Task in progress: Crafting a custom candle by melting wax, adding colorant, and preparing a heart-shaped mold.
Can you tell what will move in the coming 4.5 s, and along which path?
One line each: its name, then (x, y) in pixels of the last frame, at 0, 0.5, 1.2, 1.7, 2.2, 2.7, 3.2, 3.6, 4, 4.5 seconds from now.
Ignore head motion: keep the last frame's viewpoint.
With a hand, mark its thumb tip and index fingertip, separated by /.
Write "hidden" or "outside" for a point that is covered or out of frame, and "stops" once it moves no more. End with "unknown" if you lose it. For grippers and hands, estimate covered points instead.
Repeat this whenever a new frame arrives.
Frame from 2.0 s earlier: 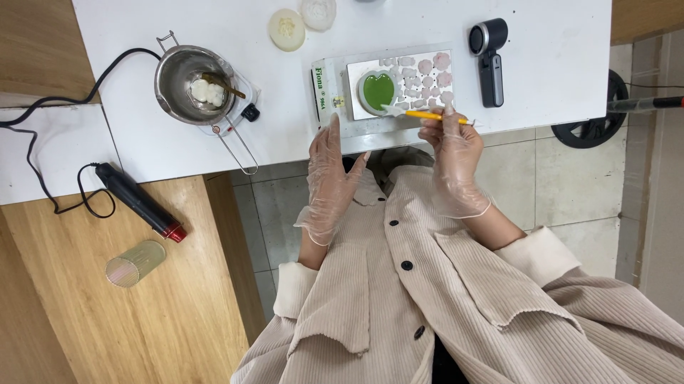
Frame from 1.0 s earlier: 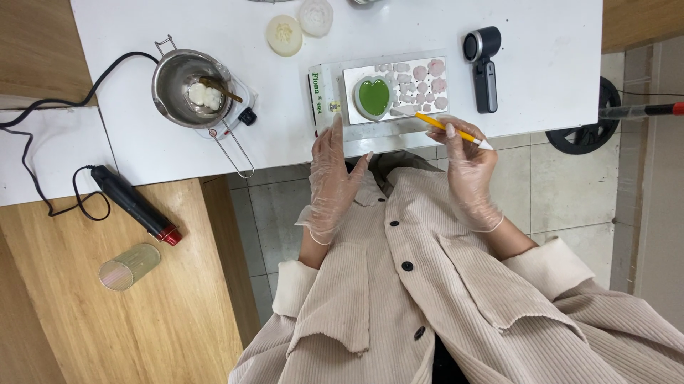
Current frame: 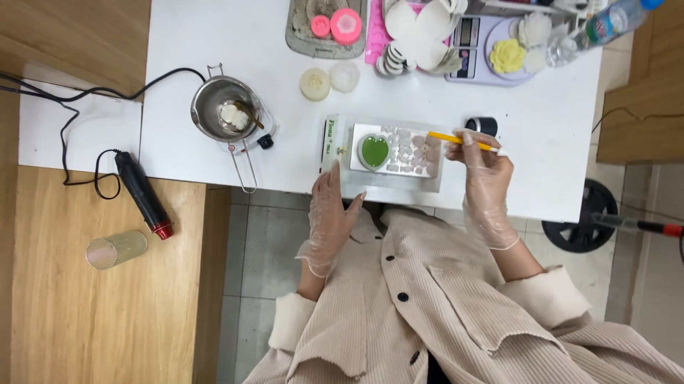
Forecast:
yellow craft knife: (457, 140) (481, 23) outside outside outside outside hidden hidden hidden hidden
long gold spoon: (249, 114) (249, 114) (249, 114) (249, 114) (262, 115) (268, 82) (422, 99) (412, 142) (410, 143) (402, 145)
left hand: (362, 195)/(334, 161) (368, 206)/(332, 183) (374, 226)/(333, 218) (319, 220)/(287, 220) (268, 201)/(239, 191) (297, 176)/(282, 153) (368, 180)/(351, 139) (374, 183)/(359, 142) stops
right hand: (466, 135)/(458, 131) (485, 24)/(476, 22) outside (379, 52)/(367, 40) (278, 112)/(271, 106) (294, 40)/(292, 57) (462, 86)/(454, 98) (431, 146)/(432, 149) (426, 152)/(430, 144) (418, 147)/(424, 142)

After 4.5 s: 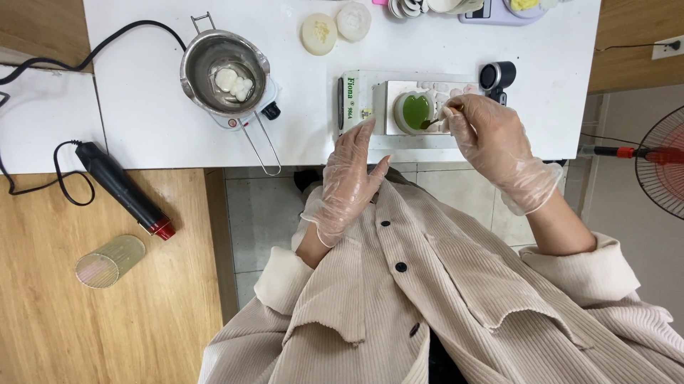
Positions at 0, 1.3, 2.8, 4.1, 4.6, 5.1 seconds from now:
long gold spoon: (441, 117) (437, 110) (241, 87) (232, 84) stops
black handheld mini fan: (497, 89) (497, 89) hidden (500, 91) (508, 88) (555, 83)
left hand: (390, 159)/(370, 116) (387, 162)/(366, 122) (344, 196)/(335, 181) (382, 180)/(357, 161) (408, 145)/(375, 77) (394, 144)/(373, 86)
right hand: (447, 115)/(452, 107) (437, 100)/(442, 95) (251, 89)/(239, 82) (475, 119)/(502, 111) (488, 101)/(512, 93) (438, 135)/(442, 102)

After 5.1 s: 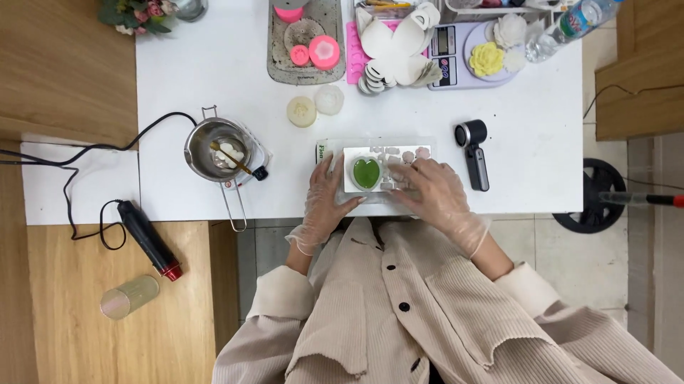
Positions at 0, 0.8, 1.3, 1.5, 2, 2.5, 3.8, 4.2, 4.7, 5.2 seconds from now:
black handheld mini fan: (473, 150) (473, 150) (473, 150) (473, 150) (472, 144) (494, 144) (451, 107) (462, 163) (481, 204) (459, 172)
left hand: (363, 201)/(339, 153) (369, 199)/(352, 149) (368, 199)/(349, 149) (363, 202)/(336, 150) (360, 203)/(315, 163) (358, 195)/(309, 159) (374, 187)/(352, 124) (383, 176)/(360, 114) (387, 173)/(364, 108) (384, 174)/(362, 109)
right hand: (393, 194)/(394, 166) (380, 186)/(387, 172) (379, 185)/(382, 171) (433, 153)/(440, 140) (462, 157)/(475, 160) (482, 150)/(488, 140) (462, 120)/(488, 94) (453, 167)/(476, 149) (444, 197)/(467, 179) (432, 195)/(460, 168)

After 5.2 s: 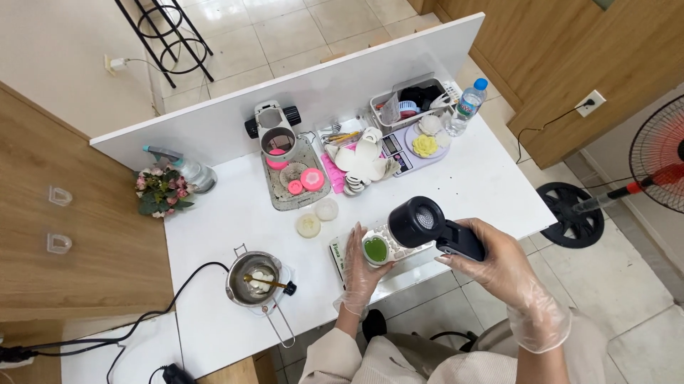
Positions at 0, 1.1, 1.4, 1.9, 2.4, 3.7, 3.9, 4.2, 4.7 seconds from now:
black handheld mini fan: (438, 230) (460, 245) (438, 237) (437, 239) (437, 235) (459, 251) (455, 248) (450, 251) (448, 255)
right hand: (439, 263)/(449, 235) (440, 250)/(442, 222) (432, 238)/(438, 215) (436, 243)/(440, 218) (445, 240)/(445, 214) (449, 247)/(454, 217) (448, 246)/(454, 216) (443, 249)/(449, 219) (440, 250)/(446, 219)

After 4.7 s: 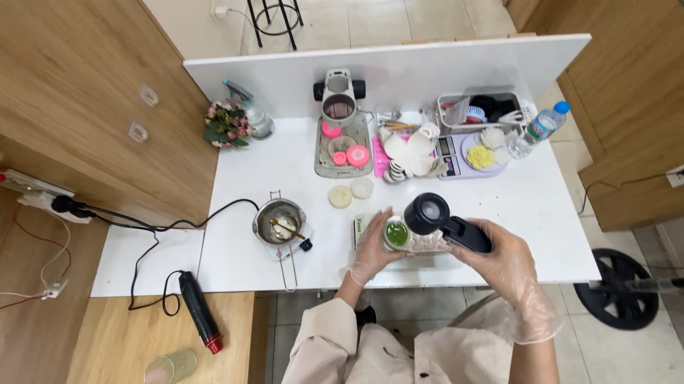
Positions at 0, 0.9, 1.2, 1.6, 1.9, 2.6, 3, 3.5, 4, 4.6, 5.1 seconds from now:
black handheld mini fan: (447, 224) (446, 224) (446, 224) (446, 225) (446, 231) (448, 233) (444, 232) (441, 230) (446, 229) (447, 240) (449, 238)
right hand: (450, 250)/(467, 225) (448, 251)/(463, 229) (449, 250)/(465, 229) (449, 250)/(464, 229) (448, 253)/(466, 235) (447, 255)/(465, 240) (444, 254)/(460, 240) (441, 254)/(456, 238) (450, 254)/(463, 234) (449, 266)/(463, 245) (444, 266)/(463, 251)

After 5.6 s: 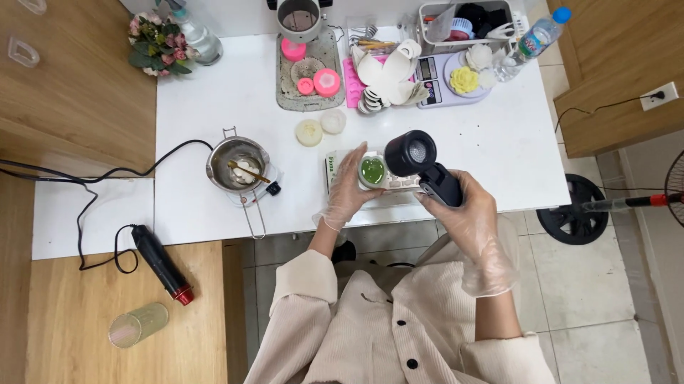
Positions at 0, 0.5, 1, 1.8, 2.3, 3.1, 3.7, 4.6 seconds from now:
right hand: (420, 198)/(439, 181) (418, 196)/(437, 186) (413, 191)/(436, 178) (414, 187)/(436, 170) (419, 185)/(443, 171) (406, 187)/(427, 171) (421, 203)/(436, 186) (430, 197)/(447, 183)

